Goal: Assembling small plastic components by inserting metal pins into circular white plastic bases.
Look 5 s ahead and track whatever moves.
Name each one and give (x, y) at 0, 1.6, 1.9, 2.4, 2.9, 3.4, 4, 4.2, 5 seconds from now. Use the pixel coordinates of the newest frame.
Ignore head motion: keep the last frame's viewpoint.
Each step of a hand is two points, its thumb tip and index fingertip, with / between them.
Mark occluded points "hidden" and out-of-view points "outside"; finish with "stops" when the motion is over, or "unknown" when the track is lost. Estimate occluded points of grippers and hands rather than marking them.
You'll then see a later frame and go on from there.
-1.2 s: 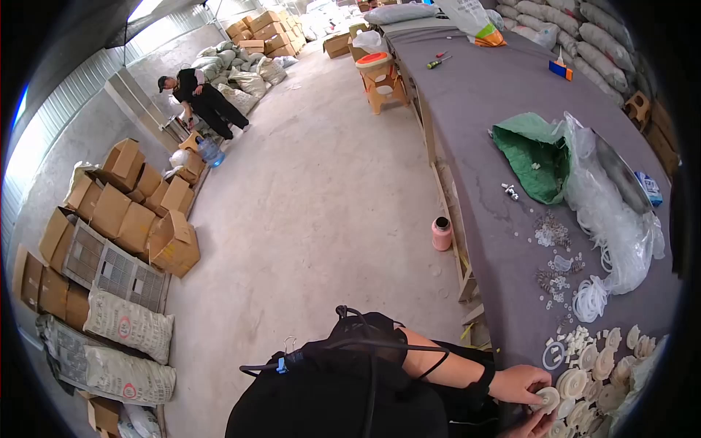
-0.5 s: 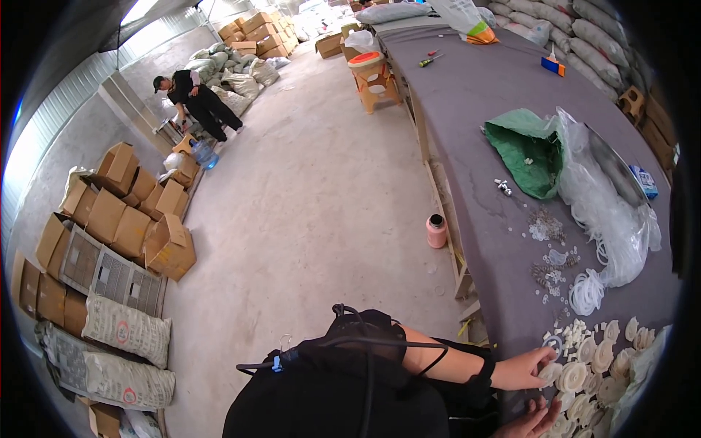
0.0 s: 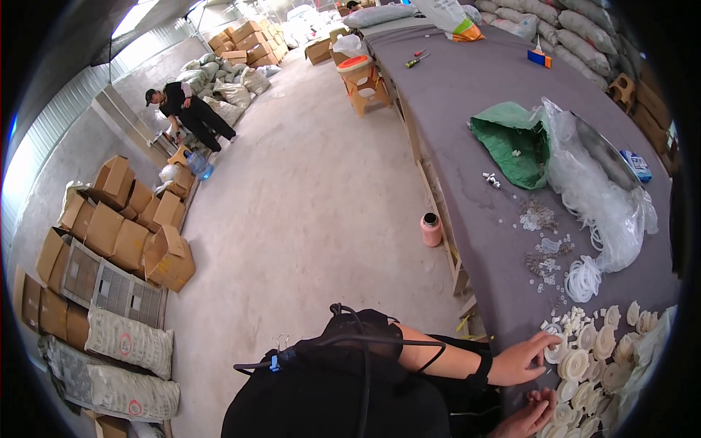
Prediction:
small white plastic pin: hidden hidden hidden hidden hidden hidden (600, 307) (591, 323) (533, 395)
left hand: (538, 370)/(560, 338) (540, 378)/(531, 375) (539, 379)/(530, 376) (539, 378)/(530, 375) (542, 370)/(537, 374) (581, 309)/(580, 306) (597, 308)/(603, 306) (570, 360)/(576, 357) (548, 283)/(550, 279)
right hand: (548, 402)/(551, 391) (539, 403)/(545, 393) (532, 405)/(532, 403) (531, 404)/(527, 408) (528, 411)/(523, 415) (517, 411)/(515, 414) (520, 405)/(518, 408) (531, 400)/(542, 393) (530, 398)/(535, 397)

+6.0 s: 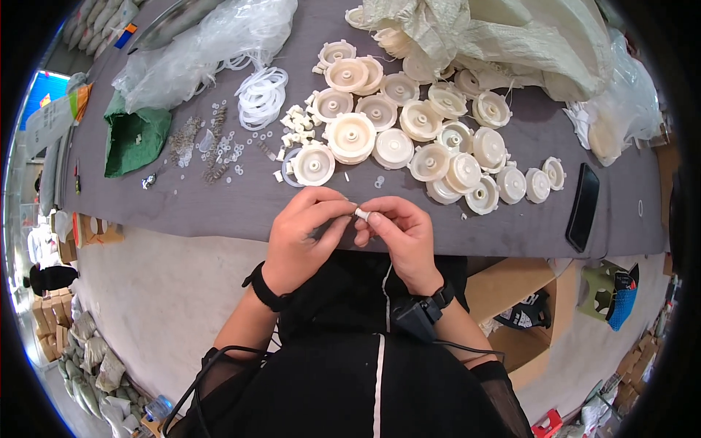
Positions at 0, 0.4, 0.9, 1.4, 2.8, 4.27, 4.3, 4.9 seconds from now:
round white plastic base: (337, 56) (337, 56) (337, 56) (337, 56) (347, 211) (361, 240) (361, 239) (377, 224)
small white plastic pin: (361, 215) (363, 218) (363, 219) (398, 206) (354, 229) (358, 239) (358, 238) (378, 224)
small metal coil spring: (353, 211) (351, 214) (353, 216) (390, 197) (350, 223) hidden hidden hidden
left hand: (341, 219)/(349, 208) (340, 219)/(346, 209) (341, 220)/(347, 208) (368, 161)/(376, 140) (334, 217)/(329, 202) (349, 246)/(347, 230) (348, 244)/(346, 229) (248, 141)/(246, 141)
right hand: (370, 218)/(361, 207) (373, 219)/(363, 210) (373, 219)/(361, 210) (403, 212)/(395, 201) (360, 237)/(353, 224) (355, 245)/(359, 228) (355, 244)/(358, 227) (377, 226)/(379, 207)

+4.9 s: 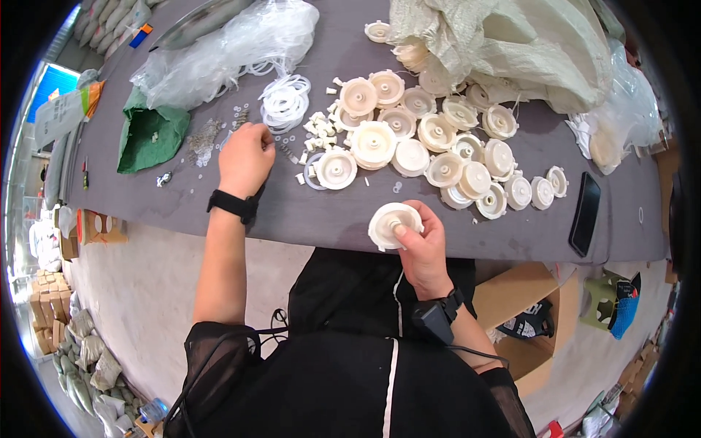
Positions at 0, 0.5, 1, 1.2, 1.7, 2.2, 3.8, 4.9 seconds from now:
round white plastic base: (394, 226) (373, 266) (372, 284) (374, 284) (379, 273) (384, 267) (333, 131) (333, 131)
small white plastic pin: (395, 226) (368, 252) (368, 268) (370, 269) (377, 257) hidden hidden hidden
small white plastic pin: hidden hidden hidden hidden hidden hidden (295, 159) (380, 220)
small clear plastic washer: hidden (365, 249) (370, 261) (371, 263) (377, 254) hidden hidden hidden
left hand: (270, 144)/(268, 144) (356, 249)/(356, 244) (357, 260)/(363, 255) (357, 264)/(363, 258) (364, 286)/(375, 256) (382, 280)/(384, 255) (286, 166)/(284, 157) (290, 177)/(286, 167)
right hand: (395, 227)/(397, 210) (375, 263)/(379, 249) (374, 278)/(377, 267) (375, 280)/(379, 268) (383, 274)/(385, 260) (394, 268)/(396, 254) (393, 235)/(389, 233) (379, 226)/(374, 215)

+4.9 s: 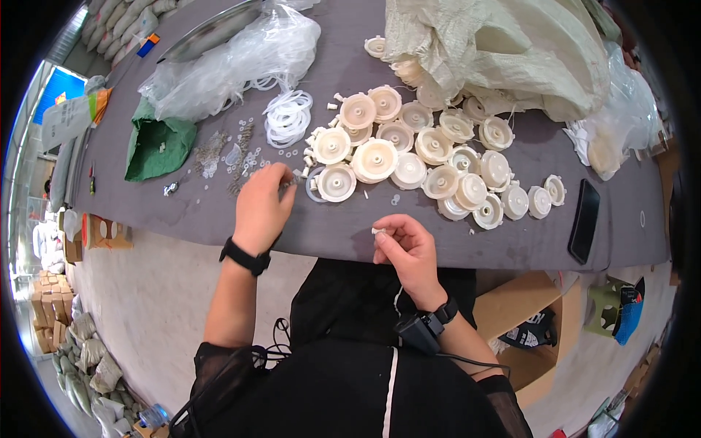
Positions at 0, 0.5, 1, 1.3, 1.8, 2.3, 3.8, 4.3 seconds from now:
small white plastic pin: (378, 231) (370, 237) (371, 237) (375, 234) (382, 241) (375, 247) (369, 253) (387, 231)
small metal coil spring: (287, 184) (361, 235) (363, 237) (366, 234) (373, 242) (367, 246) (359, 248) (374, 228)
left hand: (291, 189)/(287, 180) (350, 240)/(356, 229) (347, 240)/(351, 229) (353, 243)/(360, 225) (356, 236)/(364, 246) (359, 238)/(363, 252) (347, 222)/(337, 260) (309, 200)/(307, 196)
right hand: (377, 237)/(372, 226) (368, 242)/(365, 230) (371, 241)/(372, 230) (371, 241)/(373, 229) (379, 247)/(380, 236) (372, 253)/(374, 240) (367, 256)/(372, 246) (381, 236)/(384, 225)

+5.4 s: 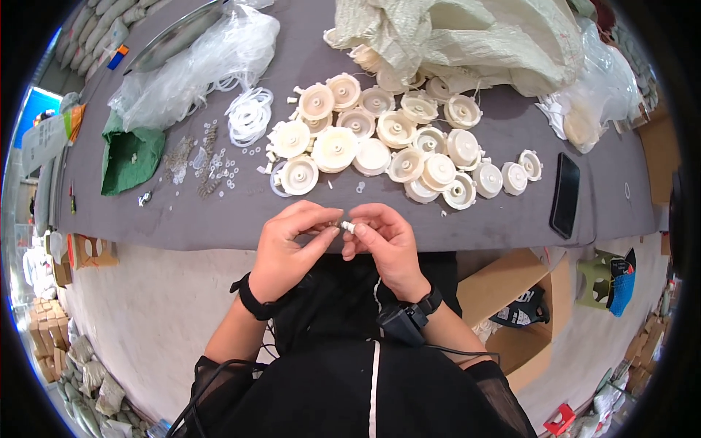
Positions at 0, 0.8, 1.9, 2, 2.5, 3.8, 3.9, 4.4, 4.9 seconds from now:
round white plastic base: (530, 165) (530, 165) (536, 166) (540, 169) (456, 212) (400, 228) (403, 232) (409, 241) (398, 241)
small white plastic pin: (348, 227) (454, 209) (525, 229) (525, 231) (469, 231) (403, 242) (401, 250) (410, 247) (398, 246)
small metal coil spring: (338, 224) (449, 199) (523, 219) (523, 221) (466, 224) (401, 237) (400, 244) (408, 242) hidden
left hand: (331, 232)/(339, 216) (448, 201)/(451, 191) (523, 172)/(542, 157) (526, 174)/(547, 158) (442, 233)/(457, 192) (382, 245)/(389, 221) (384, 249)/(390, 224) (393, 257)/(398, 234) (380, 258)/(387, 235)
right hand: (362, 225)/(349, 217) (462, 214)/(451, 199) (528, 237)/(527, 222) (528, 237)/(528, 223) (470, 238)/(466, 221) (408, 249)/(417, 222) (405, 248)/(423, 213) (407, 254)/(415, 220) (398, 251)/(399, 224)

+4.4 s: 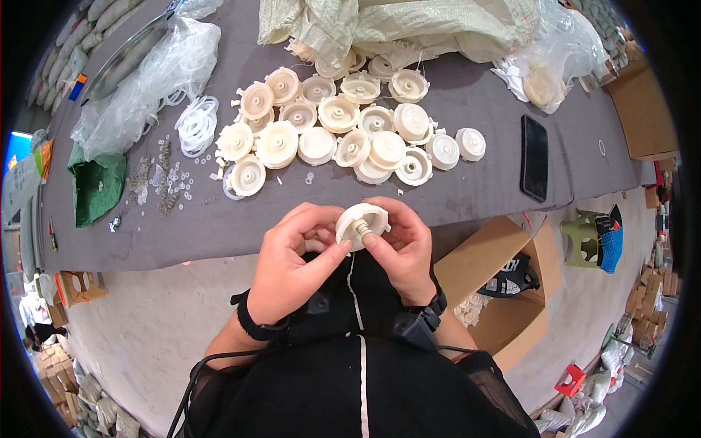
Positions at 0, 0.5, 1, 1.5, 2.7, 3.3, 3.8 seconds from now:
round white plastic base: (361, 226) (349, 227) (319, 230) (327, 225) (320, 260) stops
small white plastic pin: (364, 231) (351, 232) (330, 229) (335, 222) (321, 243) stops
left hand: (345, 244)/(347, 220) (333, 247)/(337, 223) (316, 246)/(318, 218) (196, 170)/(194, 166) (296, 265)/(314, 245) (315, 285)/(314, 251) (316, 283)/(321, 249)
right hand: (360, 239)/(365, 203) (351, 237)/(350, 209) (328, 232)/(332, 211) (335, 221)/(335, 202) (334, 259)/(327, 241) (335, 262)/(333, 251) (337, 260)/(335, 249)

